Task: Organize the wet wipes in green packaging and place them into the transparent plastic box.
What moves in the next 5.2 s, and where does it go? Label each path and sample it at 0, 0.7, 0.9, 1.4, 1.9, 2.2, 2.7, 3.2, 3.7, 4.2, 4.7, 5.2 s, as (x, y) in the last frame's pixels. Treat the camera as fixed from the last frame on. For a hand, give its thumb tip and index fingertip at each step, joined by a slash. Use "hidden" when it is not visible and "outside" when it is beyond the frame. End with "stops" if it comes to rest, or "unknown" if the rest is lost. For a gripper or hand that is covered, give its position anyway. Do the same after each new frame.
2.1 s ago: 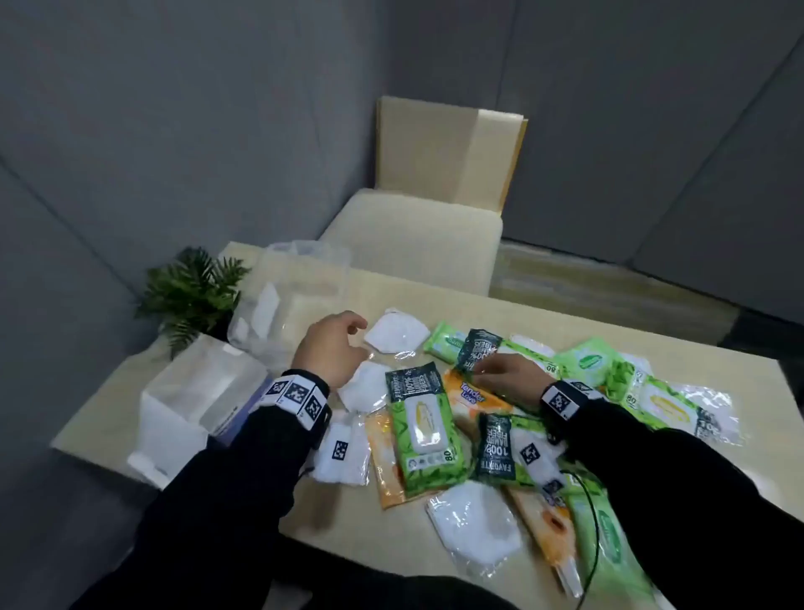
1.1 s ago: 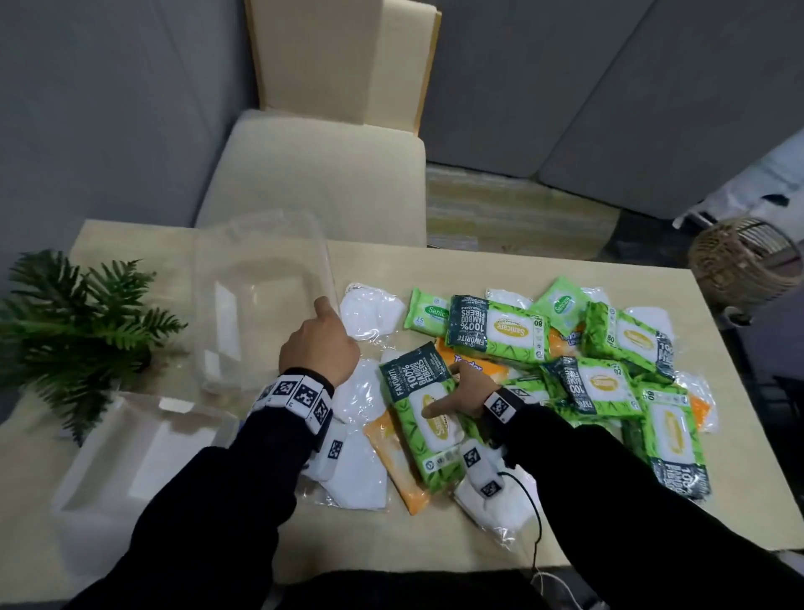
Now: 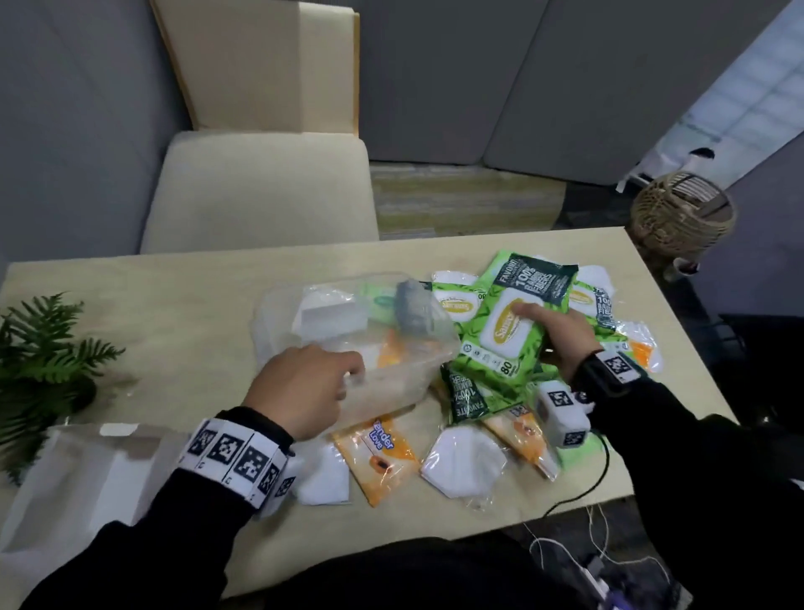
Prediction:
transparent plastic box: (356, 346) (362, 389) (365, 393) (387, 421) stops
large green wet wipes pack: (509, 322) (515, 302) (482, 317) (387, 353) (388, 353) (401, 367) (439, 375) (449, 389) (451, 397) (451, 388) (442, 391) (442, 391)
left hand: (315, 390)/(360, 374) (324, 483)/(351, 456) (384, 438)/(380, 391) (378, 387)/(361, 334) (387, 384)/(372, 346) (396, 397)/(392, 365) (411, 401)/(421, 362) (439, 358)/(423, 366) (438, 365)/(419, 397) (437, 356)/(423, 385) (437, 276)/(426, 287) (434, 291)/(409, 296)
right hand: (508, 305)/(534, 316) (517, 281)/(513, 285) (482, 298)/(480, 297) (441, 303)/(440, 299) (452, 365)/(435, 360) (470, 352)/(443, 337) (470, 309)/(477, 328) (465, 361)/(477, 372) (455, 346)/(461, 359) (456, 361)/(455, 343) (505, 291)/(506, 288) (481, 294)/(496, 300)

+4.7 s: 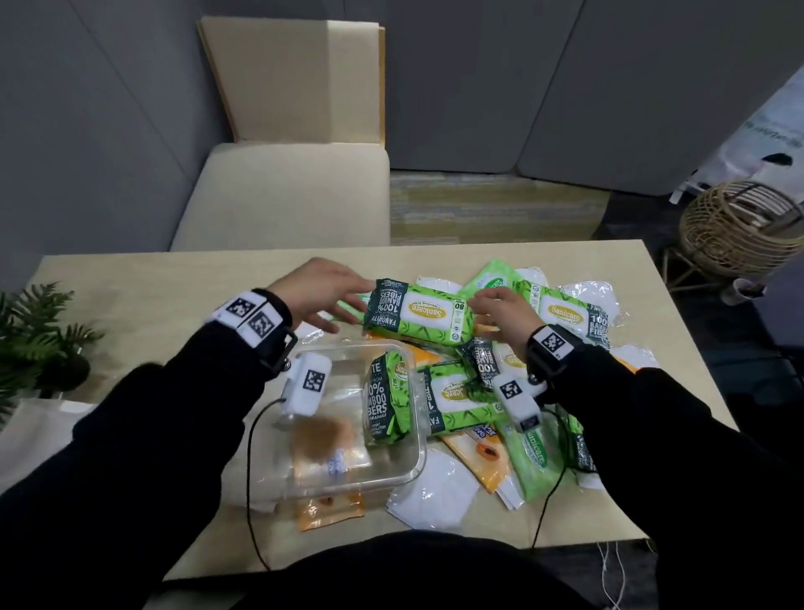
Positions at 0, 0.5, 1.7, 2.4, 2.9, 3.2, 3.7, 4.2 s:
large green wet wipes pack: (388, 397) (388, 397) (388, 397) (309, 426) (310, 435) (301, 429) (385, 402) (388, 382)
large green wet wipes pack: (420, 313) (421, 310) (338, 318) (182, 322) (172, 348) (163, 348) (283, 376) (342, 394)
left hand: (375, 283)/(370, 293) (399, 298)/(379, 303) (323, 324)/(356, 247) (211, 338)/(141, 251) (195, 383)/(152, 282) (181, 391)/(157, 284) (292, 428)/(285, 312) (346, 468)/(338, 353)
right hand: (466, 302)/(473, 299) (454, 305)/(468, 312) (353, 358)/(348, 308) (266, 413)/(276, 372) (303, 455)/(309, 434) (288, 455)/(290, 414) (398, 425)/(367, 379) (397, 398)/(381, 342)

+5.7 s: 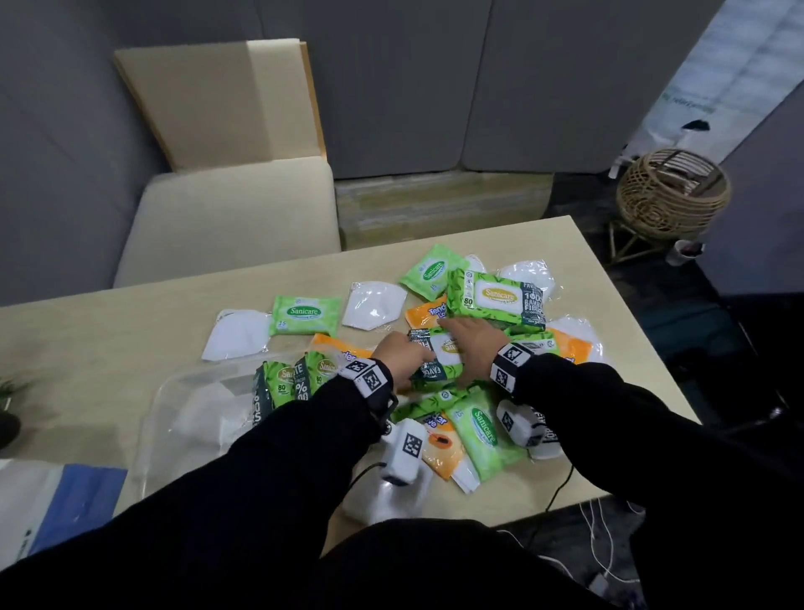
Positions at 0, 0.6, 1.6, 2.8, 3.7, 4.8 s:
large green wet wipes pack: (317, 375) (317, 375) (317, 375) (321, 396) (310, 397) (314, 390)
large green wet wipes pack: (276, 387) (276, 387) (276, 387) (276, 387) (274, 406) (270, 400)
large green wet wipes pack: (437, 355) (424, 312) (144, 363) (237, 411) (245, 414) (230, 416)
left hand: (436, 359)/(419, 354) (444, 311)/(391, 250) (149, 352)/(77, 327) (280, 403)/(218, 380) (268, 393)/(264, 356) (436, 388)/(419, 348)
right hand: (455, 392)/(438, 319) (432, 338)/(414, 279) (198, 342)/(185, 291) (291, 389)/(296, 366) (300, 427)/(285, 354) (453, 377)/(462, 381)

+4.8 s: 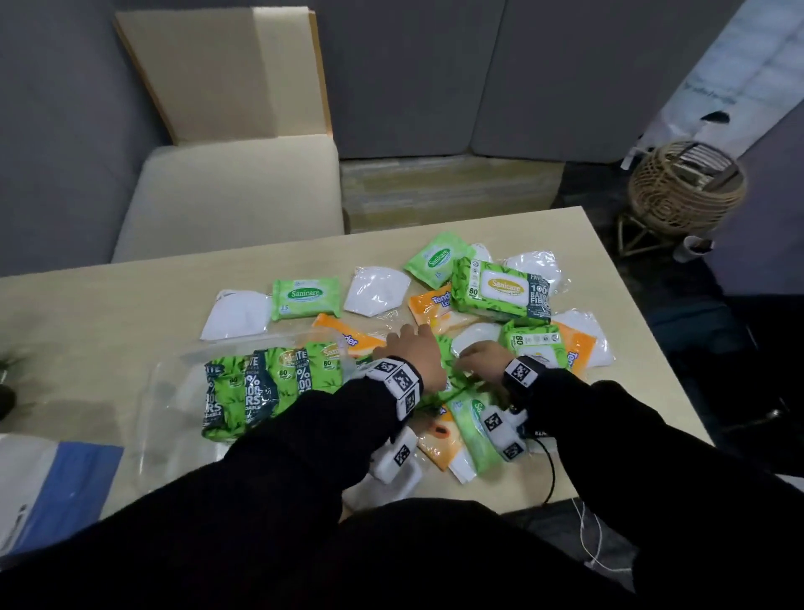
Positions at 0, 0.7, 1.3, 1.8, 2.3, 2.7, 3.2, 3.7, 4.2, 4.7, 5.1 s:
large green wet wipes pack: (270, 384) (270, 384) (270, 384) (270, 384) (270, 384) (241, 393) (237, 391) (274, 392) (273, 383) (281, 383) (275, 374)
large green wet wipes pack: (229, 396) (229, 396) (229, 396) (229, 396) (229, 396) (229, 396) (229, 396) (229, 396) (240, 395) (230, 425) (224, 388)
large green wet wipes pack: (501, 291) (505, 285) (502, 281) (381, 248) (153, 348) (149, 381) (176, 396) (193, 414) (187, 388) (169, 386) (175, 388)
left hand: (437, 378)/(421, 337) (466, 379)/(425, 330) (482, 278)/(466, 284) (339, 273)/(349, 285) (110, 407)/(61, 263) (148, 435)/(154, 310) (172, 446)/(182, 354) (198, 464)/(202, 350) (232, 426)/(237, 327) (278, 416)/(256, 335) (292, 424)/(277, 320)
right hand: (454, 368)/(463, 372) (486, 302)/(492, 294) (520, 270)/(529, 275) (400, 268)/(412, 199) (152, 394)/(172, 290) (205, 449)/(212, 343) (227, 439)/(228, 357) (277, 452)/(243, 342) (281, 444)/(246, 327) (321, 428)/(256, 325) (307, 402)/(306, 302)

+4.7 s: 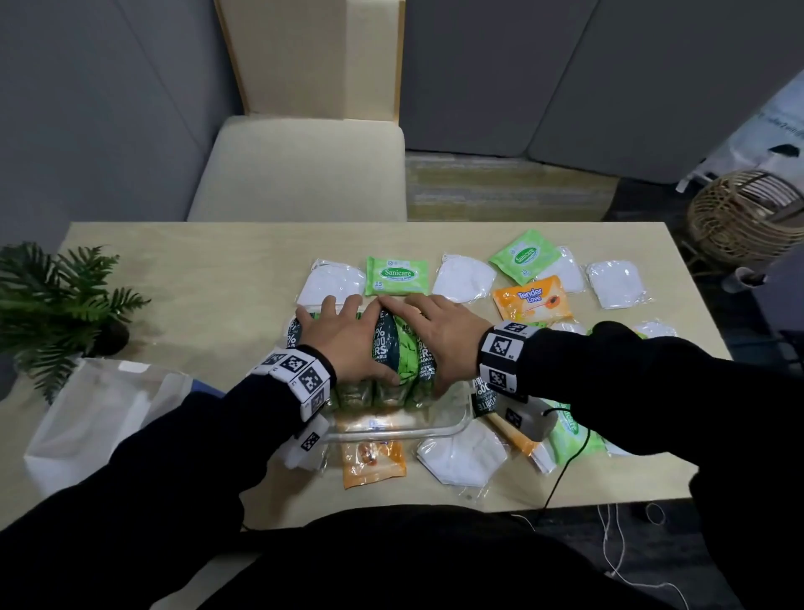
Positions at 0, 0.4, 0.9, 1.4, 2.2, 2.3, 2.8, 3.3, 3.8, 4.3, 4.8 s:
large green wet wipes pack: (356, 384) (354, 348) stops
large green wet wipes pack: (645, 369) (645, 369) (637, 384) (649, 377) (431, 359) (391, 371) (367, 402) (370, 414) (374, 419) (364, 419) (370, 428)
left hand: (402, 381)/(377, 304) (427, 389)/(409, 292) (633, 361)/(626, 344) (630, 397)/(615, 393) (395, 397)/(396, 322) (368, 413)/(366, 339) (363, 433)/(370, 374) (352, 405)/(369, 410) (348, 407)/(361, 417) (324, 417)/(336, 420) (342, 402)/(375, 403)
right hand: (436, 398)/(387, 294) (441, 371)/(440, 278) (643, 373)/(663, 371) (635, 383)/(635, 381) (438, 385)/(426, 321) (417, 396)/(405, 332) (400, 431)/(392, 369) (421, 400)/(409, 405) (424, 402)/(400, 404) (435, 409)/(409, 421) (448, 412)/(424, 408)

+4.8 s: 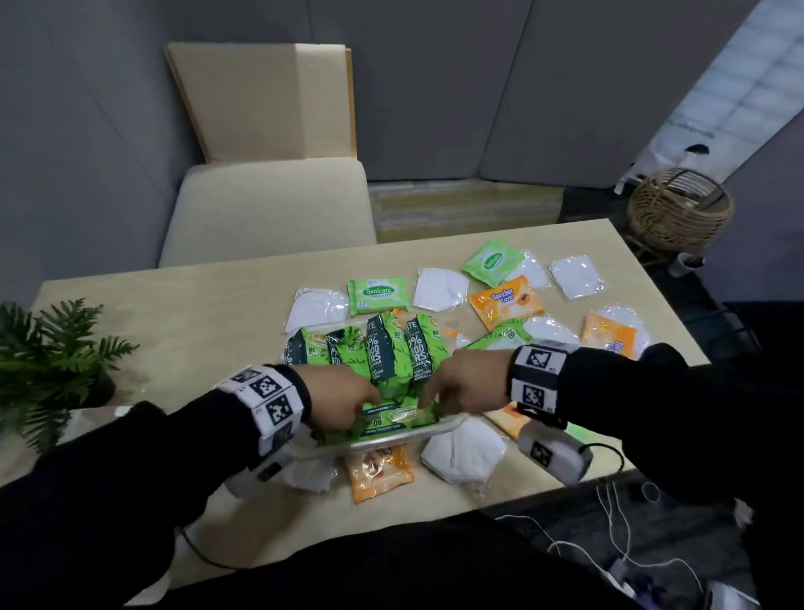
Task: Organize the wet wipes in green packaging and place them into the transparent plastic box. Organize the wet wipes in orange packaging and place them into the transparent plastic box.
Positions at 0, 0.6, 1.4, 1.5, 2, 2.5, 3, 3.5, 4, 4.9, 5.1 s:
transparent plastic box: (371, 387) (371, 387) (371, 387) (371, 387) (388, 381) (385, 385) (422, 362) (414, 365) (409, 365) (447, 353) (447, 353)
large green wet wipes pack: (381, 419) (436, 395) (515, 363) (515, 363) (515, 363) (515, 363) (515, 363) (515, 363) (515, 363) (515, 363) hidden
large green wet wipes pack: (502, 340) (502, 340) (515, 362) (521, 360) (535, 347) (554, 335) stops
orange wet wipes pack: (378, 468) (378, 468) (378, 468) (378, 468) (378, 468) (378, 468) (378, 468) (378, 468) (378, 468) (552, 378) (550, 319)
left hand: (346, 411)/(376, 409) (524, 331)/(515, 309) (518, 359)/(480, 353) (524, 350)/(480, 346) (431, 303)/(435, 289) (385, 326)/(402, 310) (417, 298)/(427, 278) (269, 352)/(277, 355) (401, 440)/(398, 441) (567, 370)/(555, 372) (555, 318)/(549, 315)
right hand: (446, 404)/(423, 406) (558, 344)/(558, 349) (531, 346)/(547, 347) (535, 340)/(545, 340) (560, 332)/(559, 328) (489, 350)/(479, 339) (488, 348)/(489, 338) (493, 370)/(489, 381) (479, 413)/(471, 419) (543, 373)/(534, 365) (544, 373)/(535, 368)

